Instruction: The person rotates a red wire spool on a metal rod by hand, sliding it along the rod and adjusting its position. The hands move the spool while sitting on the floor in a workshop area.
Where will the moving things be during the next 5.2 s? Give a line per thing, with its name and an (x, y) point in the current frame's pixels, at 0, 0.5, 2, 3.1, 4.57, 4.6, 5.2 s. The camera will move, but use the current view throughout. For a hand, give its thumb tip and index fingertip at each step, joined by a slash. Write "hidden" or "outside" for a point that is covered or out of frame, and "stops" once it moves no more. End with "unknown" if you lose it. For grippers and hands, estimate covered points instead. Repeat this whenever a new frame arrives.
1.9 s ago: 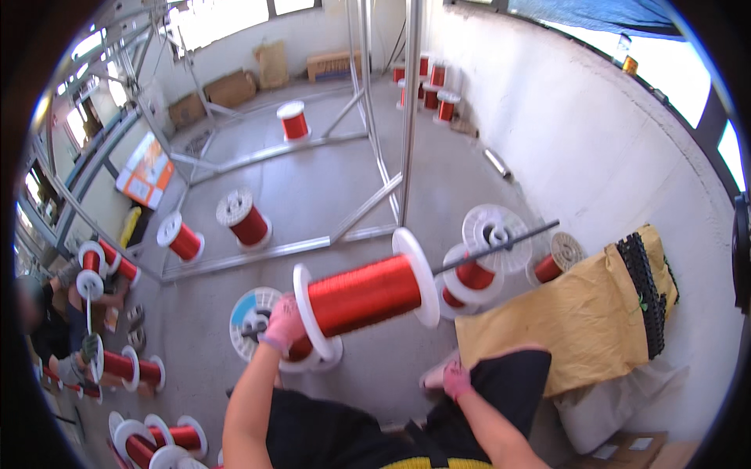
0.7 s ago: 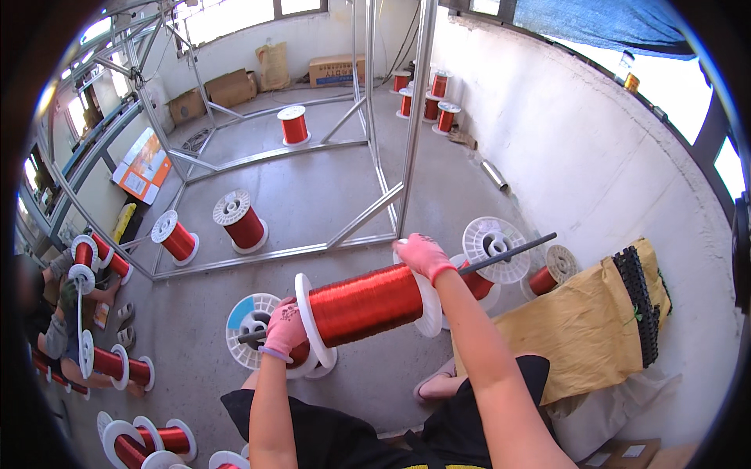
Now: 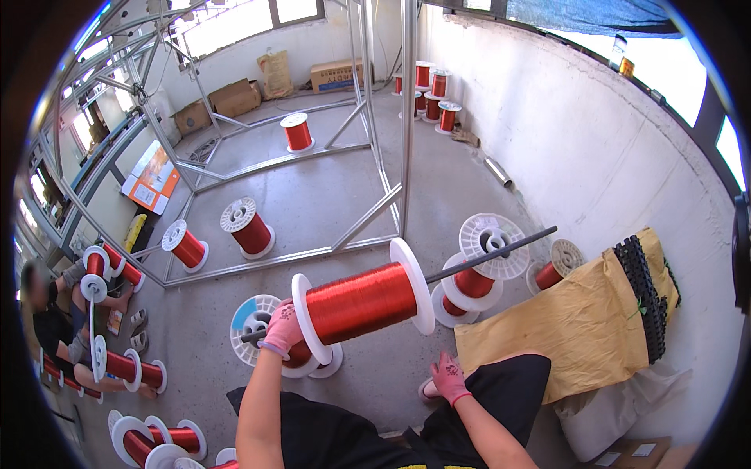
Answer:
red wire spool with white flanges: (361, 303) (360, 303) (379, 297) (394, 283) (399, 277) stops
left hand: (310, 317)/(310, 310) (307, 320)/(308, 313) (312, 323)/(309, 315) (323, 309)/(322, 308) stops
right hand: (432, 364)/(441, 354) (452, 326)/(450, 327) (410, 236)/(419, 236) (421, 226)/(428, 223) (428, 220)/(433, 219) stops

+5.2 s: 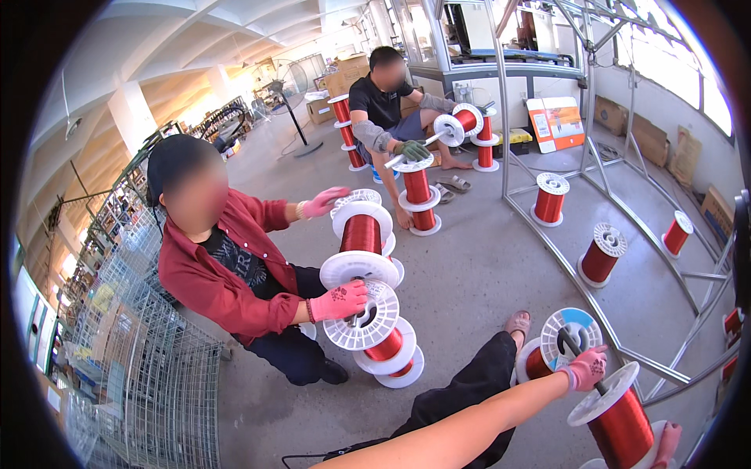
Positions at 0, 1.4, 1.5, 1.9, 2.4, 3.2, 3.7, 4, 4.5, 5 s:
right hand: (670, 425)/(670, 428) (670, 423)/(672, 425) (671, 423)/(671, 425) (669, 422)/(671, 425) (653, 449)/(655, 451) outside (664, 434)/(663, 436) (666, 429)/(665, 431) (664, 426)/(665, 432) (662, 437)/(663, 441)

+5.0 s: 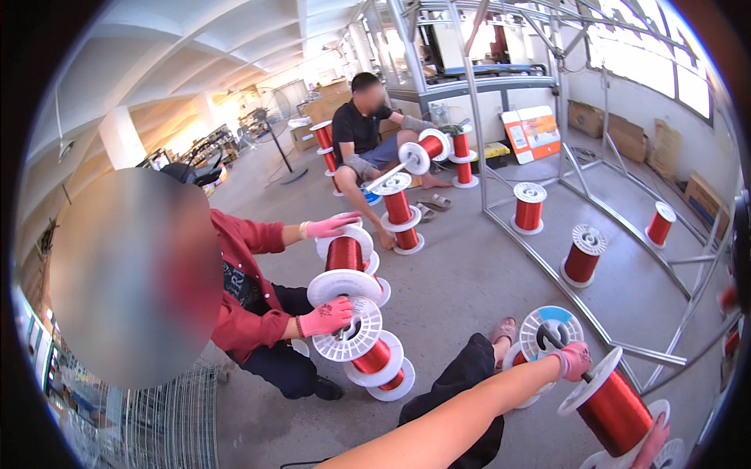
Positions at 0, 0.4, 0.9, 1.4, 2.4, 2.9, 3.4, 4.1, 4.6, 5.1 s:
red wire spool with white flanges: (614, 413) (606, 406) (590, 398) (608, 406) (607, 420) (612, 407) (600, 403) (596, 402) (608, 407) (592, 402)
left hand: (577, 375)/(574, 371) (566, 369)/(567, 365) (562, 367)/(559, 361) (564, 369)/(560, 364) (578, 378)/(579, 373) (566, 373)/(563, 366) (560, 368)/(557, 361) (565, 370)/(565, 364) (573, 374)/(576, 366) (567, 370)/(565, 364)
right hand: (662, 414)/(665, 419) (646, 426)/(656, 415) outside (642, 464)/(639, 461) outside (657, 460)/(660, 453) (613, 450)/(615, 452) outside (660, 395)/(661, 404) outside

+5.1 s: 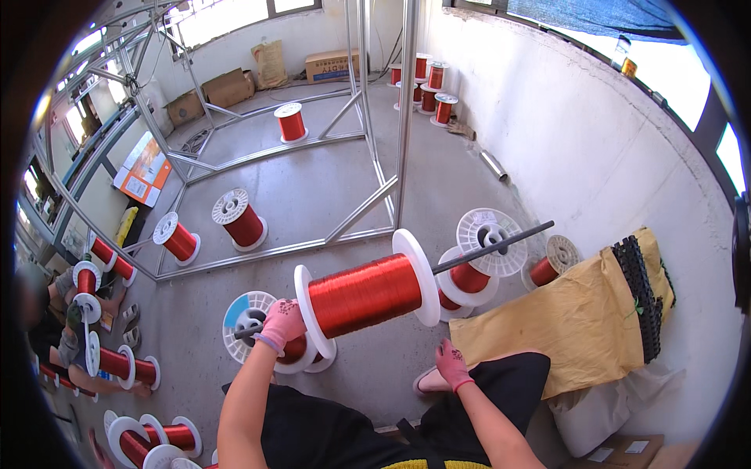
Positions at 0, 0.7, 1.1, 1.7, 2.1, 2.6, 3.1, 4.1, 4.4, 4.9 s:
red wire spool with white flanges: (365, 294) (367, 295) (370, 297) (395, 283) (390, 280) (389, 282) (387, 283) (369, 295) (371, 295) (379, 289)
left hand: (306, 319)/(301, 316) (310, 321)/(302, 317) (309, 321)/(304, 316) (325, 314)/(318, 310) (323, 312)/(317, 309) (324, 313)/(317, 311) (323, 313)/(316, 310) (312, 314)/(309, 313) stops
right hand: (438, 348)/(442, 341) (457, 244)/(456, 239) (400, 233)/(410, 236) (417, 221)/(427, 219) (414, 219)/(422, 216) (413, 222)/(421, 218) (412, 222)/(419, 219) (455, 347)/(457, 342) (470, 309)/(466, 304) (407, 231)/(417, 229)

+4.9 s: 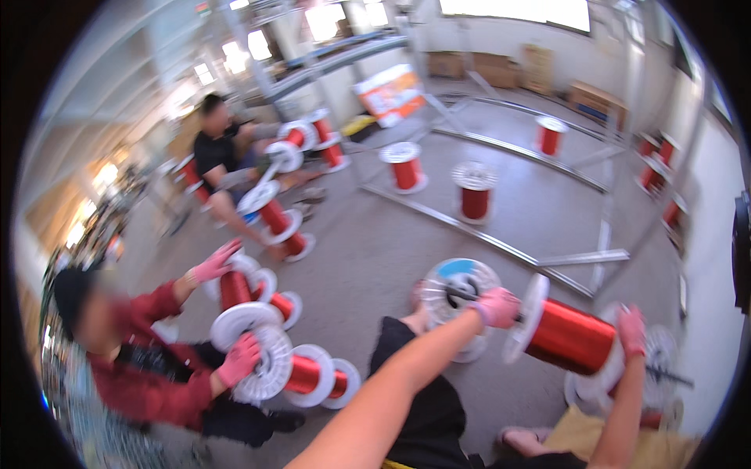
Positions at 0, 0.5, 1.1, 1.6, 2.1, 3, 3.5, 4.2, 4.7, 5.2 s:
red wire spool with white flanges: (570, 338) (541, 347) (566, 338) (566, 339) (539, 324) (569, 337) (551, 335) (566, 335) (565, 337) (546, 329)
left hand: (512, 320)/(509, 315) (502, 327)/(497, 321) (507, 321)/(502, 312) (503, 318)/(501, 310) (503, 314)/(500, 306) (506, 318)/(501, 309) (524, 331)/(522, 323) (506, 318)/(501, 310) stops
right hand: (624, 309)/(628, 313) (542, 437)/(553, 429) (626, 391)/(623, 385) (622, 312)/(621, 321) (552, 417)/(557, 418) (626, 300)/(631, 311) (552, 446)/(566, 443) (636, 376)/(638, 370) (622, 320)/(623, 327) (563, 412)/(568, 413)

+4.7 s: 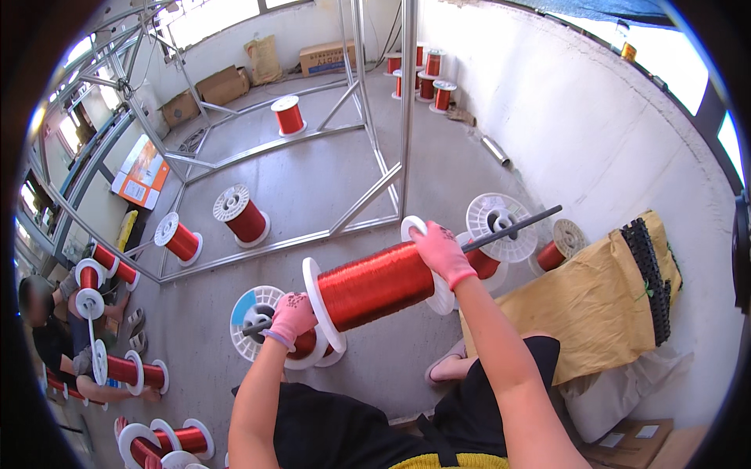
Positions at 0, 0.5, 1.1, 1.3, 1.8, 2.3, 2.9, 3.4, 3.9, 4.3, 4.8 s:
right hand: (416, 230)/(427, 231) (451, 327)/(458, 322) (474, 249)/(472, 253) (417, 189)/(431, 196) (460, 346)/(466, 339) (452, 319)/(459, 310) (423, 194)/(437, 196) (428, 260)/(434, 251) (464, 319)/(469, 310) (486, 265)/(483, 259) (415, 222)/(427, 226)

